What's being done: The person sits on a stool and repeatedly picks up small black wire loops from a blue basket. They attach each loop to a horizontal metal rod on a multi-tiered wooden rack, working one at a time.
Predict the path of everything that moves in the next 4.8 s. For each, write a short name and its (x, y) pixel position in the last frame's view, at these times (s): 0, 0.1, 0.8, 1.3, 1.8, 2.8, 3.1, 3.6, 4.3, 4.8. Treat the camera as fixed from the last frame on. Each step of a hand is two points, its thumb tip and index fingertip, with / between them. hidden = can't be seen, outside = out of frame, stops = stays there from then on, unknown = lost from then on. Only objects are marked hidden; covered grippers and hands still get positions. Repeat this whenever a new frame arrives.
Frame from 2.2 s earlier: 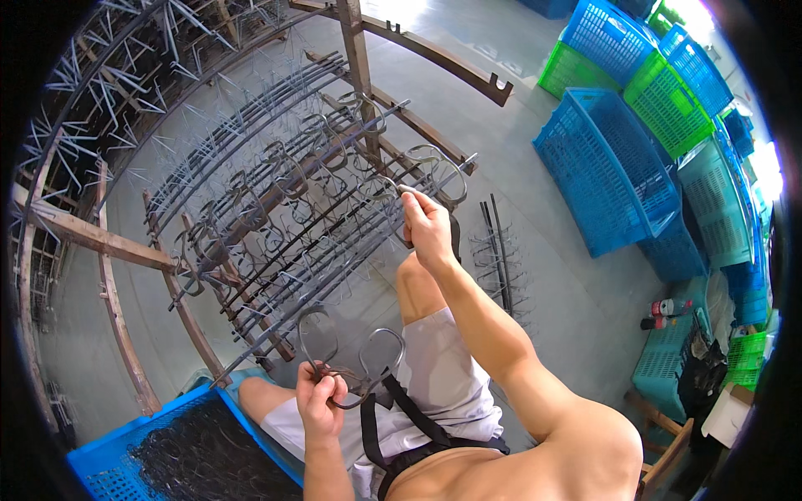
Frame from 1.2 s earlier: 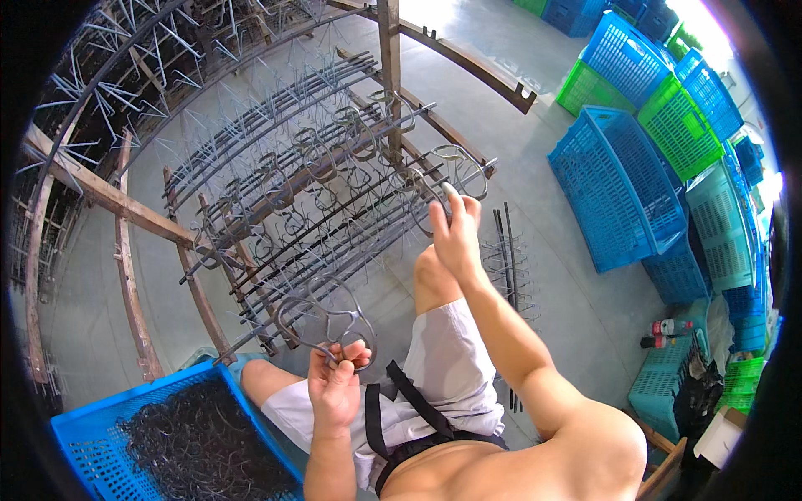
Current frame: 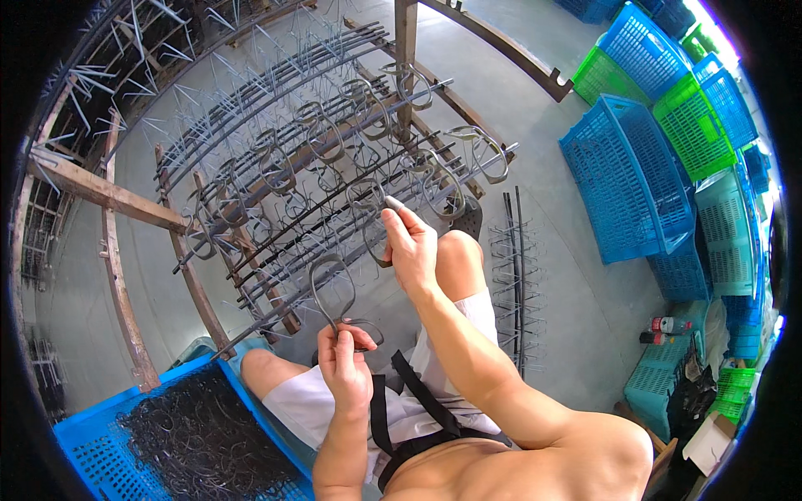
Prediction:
dark eyeglass frame: (333, 311) (333, 310) (369, 332) (352, 247) (341, 249) (347, 242) (338, 249) (330, 258) stops
dark eyeglass frame: hidden hidden hidden hidden hidden (194, 405) (187, 408) (277, 377) (308, 280) (298, 282)
dark eyeglass frame: hidden hidden hidden hidden hidden hidden (228, 428) (309, 420) (271, 388) (267, 379)
right hand: (387, 213)/(384, 202) (383, 218)/(383, 204) (378, 329)/(376, 291) (368, 254)/(366, 237) (359, 245)/(355, 231) (356, 238)/(356, 224) (347, 243)/(346, 228) (344, 305)/(350, 268) (316, 274)/(313, 259) (304, 274)/(302, 261)

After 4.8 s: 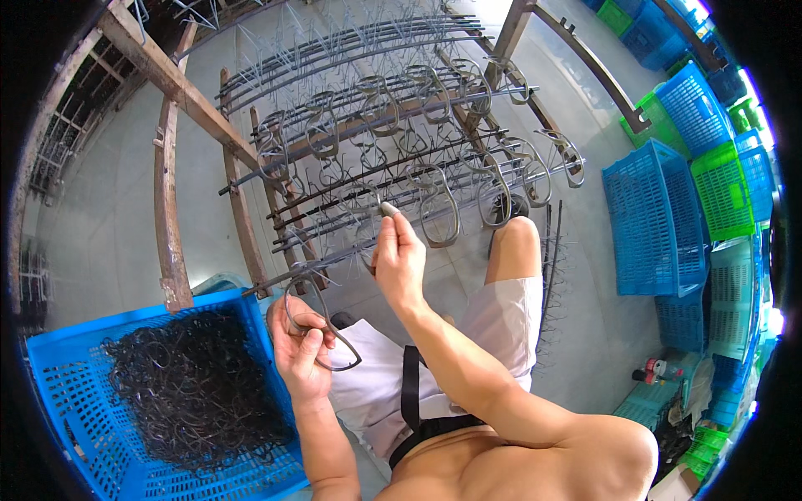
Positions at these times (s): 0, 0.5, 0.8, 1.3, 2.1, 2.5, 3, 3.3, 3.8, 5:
metal rod with wire prongs: (407, 225) (407, 225) (407, 225) (407, 225) (415, 226) (412, 223) (427, 215) (427, 209) (419, 213) (419, 213)
dark eyeglass frame: (321, 323) (305, 320) (307, 310) (333, 268) (326, 246) (307, 249) (330, 253) (350, 256) hidden hidden
left hand: (315, 330)/(295, 300) (298, 322)/(292, 313) (299, 313)/(293, 304) (304, 279)/(297, 269) (298, 265)/(305, 262) (287, 270)/(302, 266) (312, 256)/(319, 258) (276, 290)/(285, 289) (245, 344)/(220, 356) (240, 384)/(211, 383)
right hand: (384, 222)/(381, 210) (378, 221)/(381, 207) (381, 224)/(383, 209) (340, 272)/(341, 250) (338, 245)/(336, 229) (317, 254)/(320, 233) (333, 245)/(333, 231) (351, 247)/(350, 255) (377, 314)/(387, 305) (242, 339)/(248, 341)

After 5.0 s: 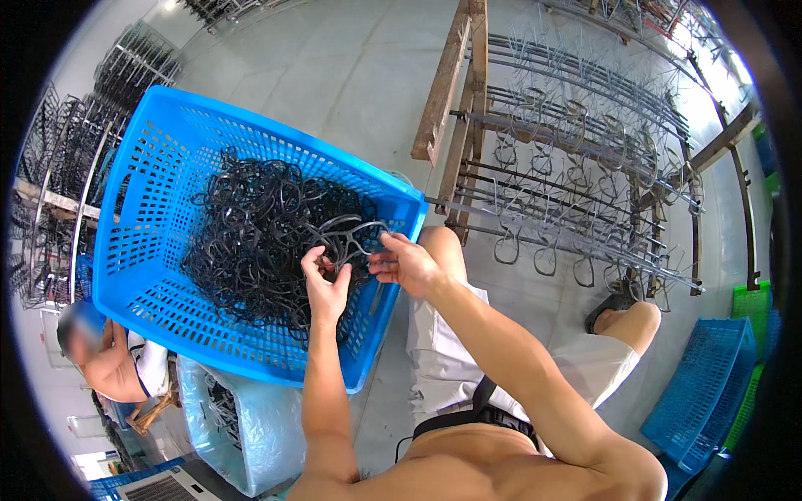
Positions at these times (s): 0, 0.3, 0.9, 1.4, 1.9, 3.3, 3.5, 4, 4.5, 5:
dark eyeglass frame: (355, 235) (349, 227) (381, 236) (627, 264) (680, 277) (674, 262) (676, 264) (686, 272) stops
dark eyeglass frame: hidden hidden hidden hidden hidden (512, 237) (518, 236) (564, 230) (594, 281) (597, 288)
dark eyeglass frame: hidden hidden hidden hidden hidden (482, 329) (488, 331) (535, 338) (576, 342) (560, 344)
dark eyeglass frame: hidden hidden hidden hidden hidden (499, 291) (505, 293) (540, 280) (563, 292) (557, 293)
left hand: (349, 268)/(322, 248) (340, 265)/(320, 244) (291, 254)/(284, 241) (283, 231)/(276, 227) (320, 216)/(323, 206) (471, 265)/(473, 248) (482, 262)/(480, 245) (531, 260)/(526, 243) (570, 296)/(569, 275) (568, 299)/(560, 280)
right hand: (388, 233)/(382, 240) (373, 247)/(377, 215) (384, 246)/(397, 253) (644, 281)/(634, 274) (695, 286)/(690, 282) (680, 272)/(678, 268) (685, 273)/(682, 269) (690, 283)/(687, 275) (580, 307)/(585, 292) (583, 312)/(580, 311)

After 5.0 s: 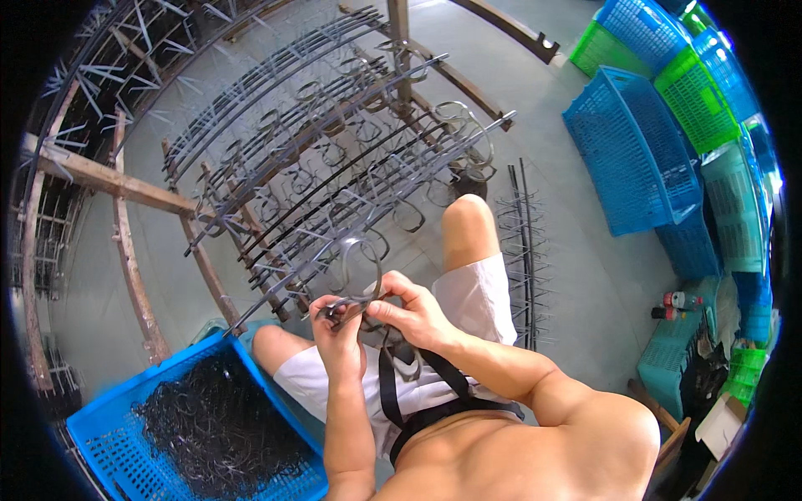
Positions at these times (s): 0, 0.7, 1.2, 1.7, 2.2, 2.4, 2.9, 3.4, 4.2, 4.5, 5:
dark eyeglass frame: (363, 276) (428, 203) (423, 161) (418, 164) (414, 172) (415, 165) (422, 166) stops
dark eyeglass frame: (391, 341) (398, 377) (373, 381) (369, 370) (354, 362) (352, 355) (347, 305) (398, 281) (382, 202) (379, 202) (375, 203)
dark eyeglass frame: (341, 313) (381, 353) (355, 363) (357, 353) (358, 350) (357, 345) (368, 348) (300, 338) (316, 322) stops
left hand: (354, 307)/(335, 300) (388, 343)/(390, 347) (345, 354)/(347, 367) (342, 364)/(358, 344) (357, 351)/(351, 341) (351, 345)/(350, 331) (372, 332)/(331, 314) (306, 327)/(288, 307) (331, 342)/(314, 312) (328, 340)/(309, 314) (329, 343)/(312, 319)
right hand: (371, 307)/(375, 303) (446, 210)/(433, 207) (442, 150)/(437, 145) (439, 150)/(431, 145) (419, 165)/(419, 155) (422, 159)/(424, 149) (389, 276)/(384, 241) (403, 273)/(399, 271) (402, 194)/(395, 187) (403, 192)/(395, 186) (397, 193)/(390, 184)

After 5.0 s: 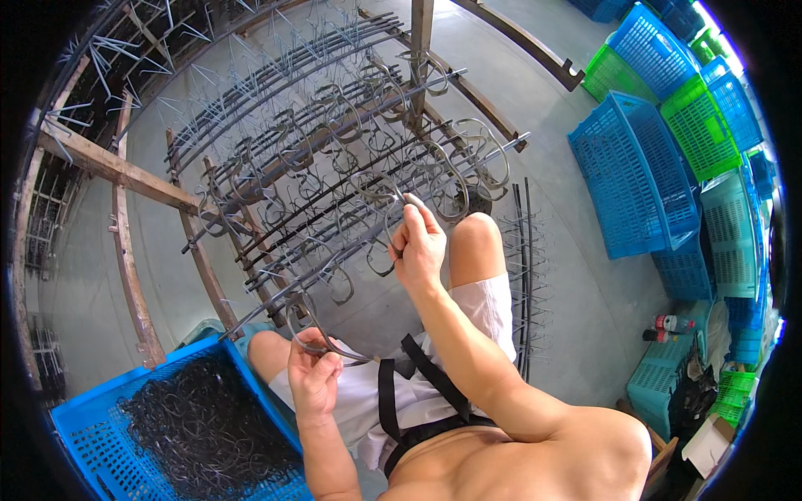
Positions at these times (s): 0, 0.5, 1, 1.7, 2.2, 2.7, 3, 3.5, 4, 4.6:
dark eyeglass frame: (320, 336) (320, 334) (337, 327) (350, 238) (332, 248) (327, 257) (339, 243) (354, 244) (362, 240) (355, 242)
left hand: (334, 356)/(317, 331) (334, 354)/(321, 331) (347, 341)/(332, 320) (243, 384)/(235, 389) (244, 393)/(238, 392) (234, 400)/(223, 391) (233, 412)/(223, 403) (251, 409)/(244, 404) (254, 411)/(245, 402) (213, 437)/(203, 437)
right hand: (411, 207)/(404, 197) (394, 216)/(391, 203) (398, 269)/(410, 236) (367, 232)/(360, 219) (341, 253)/(342, 232) (337, 252)/(337, 232) (347, 245)/(348, 226) (375, 264)/(375, 245) (392, 220)/(390, 229) (407, 253)/(398, 263)

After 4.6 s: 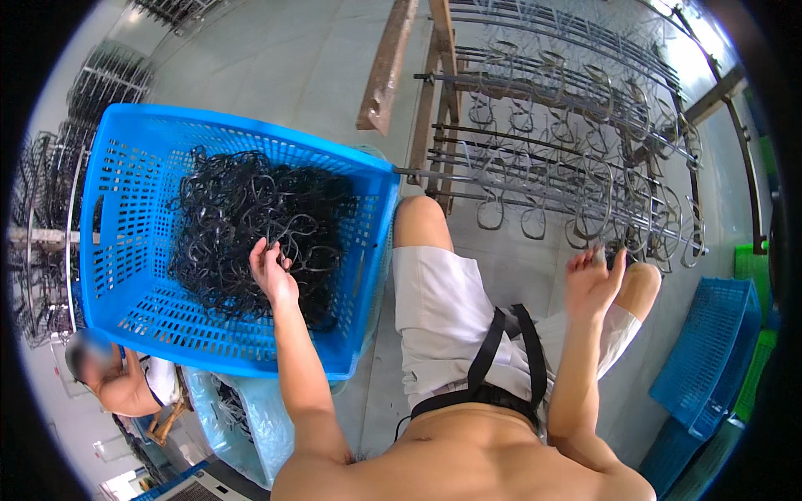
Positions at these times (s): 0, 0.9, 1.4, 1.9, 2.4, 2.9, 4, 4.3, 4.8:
dark eyeglass frame: (286, 240) (531, 195) (515, 187) (505, 186) (541, 203) stops
dark eyeglass frame: hidden (334, 213) (362, 211) (385, 239) (436, 284) (477, 186) (477, 177) (479, 190) (482, 207)
dark eyeglass frame: hidden (385, 268) (409, 297) (391, 304) (397, 295) (411, 266) (440, 256) (419, 253) (411, 240)
left hand: (275, 245)/(263, 238) (323, 239)/(325, 222) (336, 249)/(354, 239) (348, 237)/(368, 237) (414, 246)/(425, 253) (444, 189)/(443, 178) (454, 176)/(456, 186) (453, 167)/(456, 186) (437, 189)/(436, 199)
right hand: (612, 249)/(601, 249) (563, 203)/(565, 190) (550, 189)/(549, 177) (528, 187)/(538, 173) (487, 268)/(505, 231) (494, 191)/(502, 178) (481, 182)/(494, 166) (479, 202)/(483, 199) (469, 237)/(480, 243)

